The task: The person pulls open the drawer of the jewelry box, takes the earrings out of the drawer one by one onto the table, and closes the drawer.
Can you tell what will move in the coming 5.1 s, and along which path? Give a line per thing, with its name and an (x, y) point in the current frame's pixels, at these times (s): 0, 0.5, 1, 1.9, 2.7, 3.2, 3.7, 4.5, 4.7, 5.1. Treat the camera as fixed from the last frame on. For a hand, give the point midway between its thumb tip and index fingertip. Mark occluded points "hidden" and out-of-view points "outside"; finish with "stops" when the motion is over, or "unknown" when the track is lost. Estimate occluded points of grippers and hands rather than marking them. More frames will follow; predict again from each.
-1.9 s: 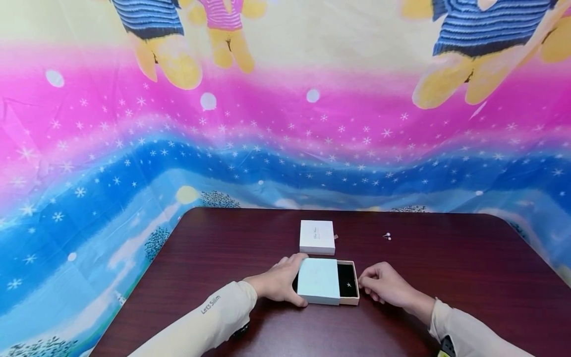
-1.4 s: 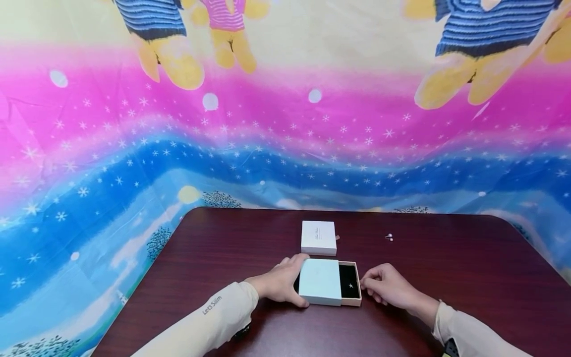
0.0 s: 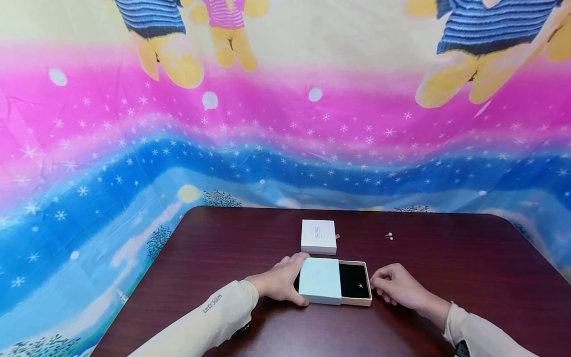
small silver stud earring: (360, 285) (363, 285) (368, 286) (374, 286) stops
right hand: (374, 288) (377, 287) (382, 289) (388, 289) (388, 287) (387, 285) (390, 280) (387, 271) (386, 271) (381, 270)

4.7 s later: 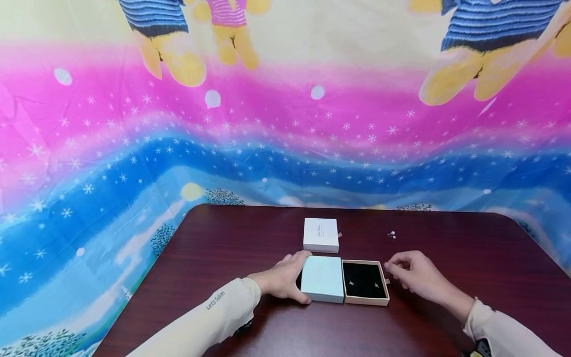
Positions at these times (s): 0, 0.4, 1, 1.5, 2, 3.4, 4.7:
right hand: (388, 269) (384, 268) (377, 271) (372, 274) (367, 276) (358, 284) (357, 286)

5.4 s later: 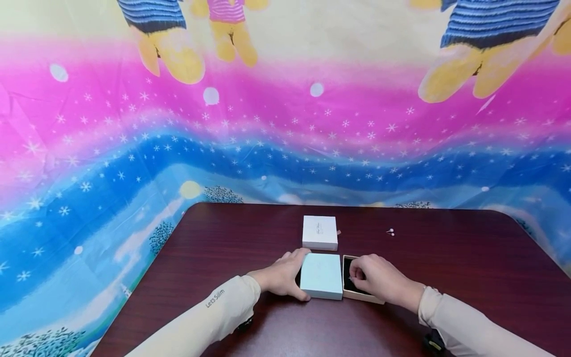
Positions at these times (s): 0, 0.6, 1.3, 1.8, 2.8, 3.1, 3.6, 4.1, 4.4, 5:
small silver stud earring: hidden hidden hidden hidden hidden (355, 274) (358, 271) (361, 269) (365, 266) (373, 260)
right hand: (358, 282) (358, 283) (359, 283) (360, 282) (362, 278) (363, 277) (366, 274) (371, 272) (374, 269) (383, 264)

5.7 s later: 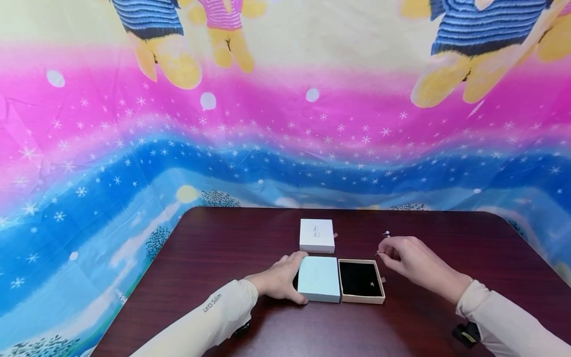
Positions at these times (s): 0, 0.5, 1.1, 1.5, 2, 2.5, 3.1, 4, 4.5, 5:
small silver stud earring: (377, 255) (388, 250) (395, 253) (399, 257) (401, 261) (402, 265) stops
right hand: (386, 256) (395, 253) (402, 255) (406, 261) (408, 265) (409, 270) stops

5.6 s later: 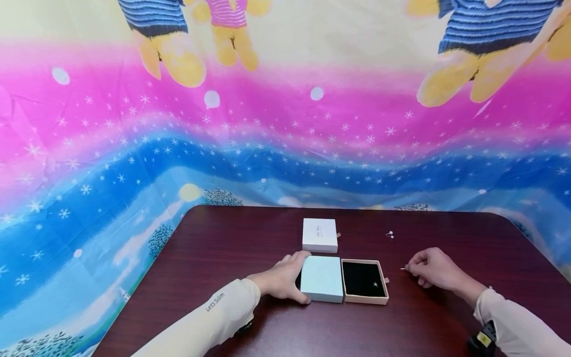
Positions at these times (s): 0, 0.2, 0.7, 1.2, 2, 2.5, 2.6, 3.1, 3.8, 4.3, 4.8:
right hand: (412, 271) (413, 269) (411, 264) (408, 263) (398, 269) (392, 274) (392, 274) (388, 277) (384, 281) (381, 285) (379, 285)

